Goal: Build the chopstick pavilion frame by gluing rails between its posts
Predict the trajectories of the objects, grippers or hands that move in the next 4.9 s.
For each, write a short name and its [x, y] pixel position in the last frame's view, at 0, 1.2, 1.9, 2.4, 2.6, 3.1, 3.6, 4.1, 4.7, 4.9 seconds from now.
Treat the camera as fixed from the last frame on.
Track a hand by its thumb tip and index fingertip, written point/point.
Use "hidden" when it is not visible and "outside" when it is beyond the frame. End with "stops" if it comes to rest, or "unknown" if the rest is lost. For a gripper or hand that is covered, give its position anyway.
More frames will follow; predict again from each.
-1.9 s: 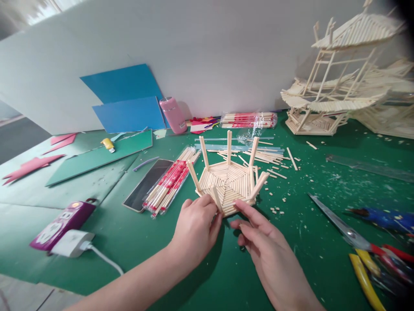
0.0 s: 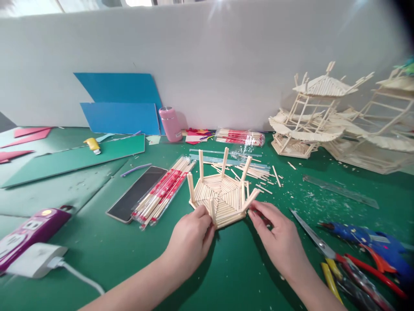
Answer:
hexagonal chopstick pavilion frame with upright posts: [221, 195] [221, 195] [221, 196] [221, 195] [222, 191] [219, 184] [220, 176] [218, 177] stops
right hand: [252, 213]/[245, 204] [249, 214]/[245, 205] [248, 216]/[243, 204] [248, 216]/[243, 203] [250, 211]/[246, 196] [244, 207]/[248, 176] [238, 196]/[238, 175] [237, 197]/[237, 172] [239, 197]/[245, 166] [239, 199]/[243, 170]

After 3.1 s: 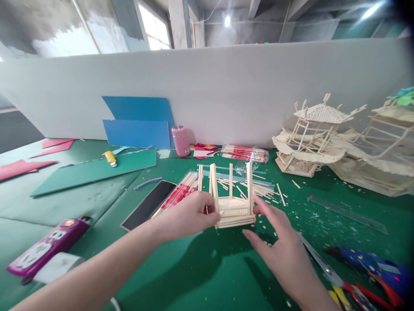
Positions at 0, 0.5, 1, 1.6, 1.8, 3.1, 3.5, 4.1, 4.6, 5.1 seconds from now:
hexagonal chopstick pavilion frame with upright posts: [228, 204] [228, 196] [227, 197] [226, 196] [226, 198] [222, 194] [222, 194] [222, 195] [225, 198] [225, 200]
left hand: [220, 216]/[215, 224] [220, 211]/[221, 212] [213, 212]/[221, 203] [213, 214]/[220, 198] [213, 216]/[219, 199] [211, 210]/[220, 199] [212, 211]/[221, 200] [214, 212]/[221, 201] [213, 214]/[220, 200] [212, 218]/[216, 203]
right hand: [251, 227]/[255, 198] [246, 216]/[245, 196] [245, 217]/[245, 193] [246, 217]/[252, 189] [246, 219]/[250, 192] [230, 197]/[226, 206] [229, 198]/[224, 206] [229, 198]/[222, 205] [254, 219]/[265, 195] [249, 221]/[258, 201]

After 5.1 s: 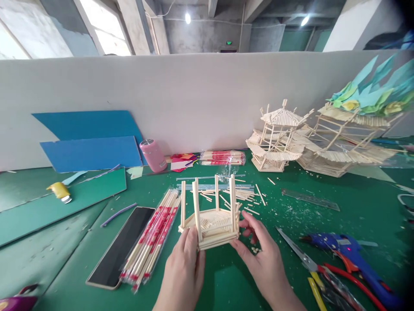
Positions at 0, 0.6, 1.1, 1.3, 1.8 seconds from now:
right hand: [237, 239]/[242, 215] [236, 241]/[232, 222] [238, 242]/[235, 224] stops

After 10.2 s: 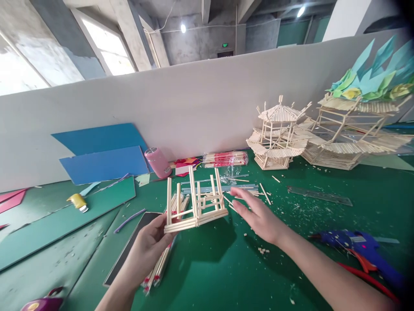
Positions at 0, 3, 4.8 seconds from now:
hexagonal chopstick pavilion frame with upright posts: [196, 206] [225, 231] [226, 231]
left hand: [179, 228]/[181, 215] [220, 270]/[226, 245] [220, 263]/[229, 246]
right hand: [235, 204]/[230, 191] [274, 262]/[265, 243] unknown

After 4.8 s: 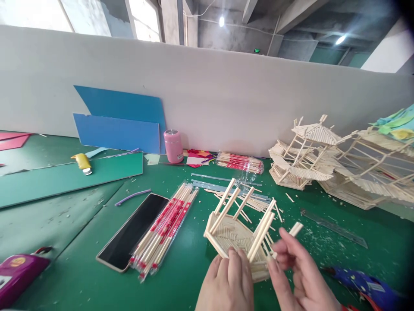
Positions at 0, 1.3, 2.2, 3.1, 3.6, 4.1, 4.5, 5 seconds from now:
hexagonal chopstick pavilion frame with upright posts: [243, 238] [244, 238] [236, 228] [244, 236] [242, 237] [240, 235] [241, 232] [239, 232]
left hand: [233, 270]/[242, 253] [239, 278]/[249, 260] [220, 253]/[229, 243] [238, 267]/[244, 247] [239, 268]/[246, 251] [236, 266]/[243, 250] [235, 264]/[244, 249] [231, 261]/[240, 248]

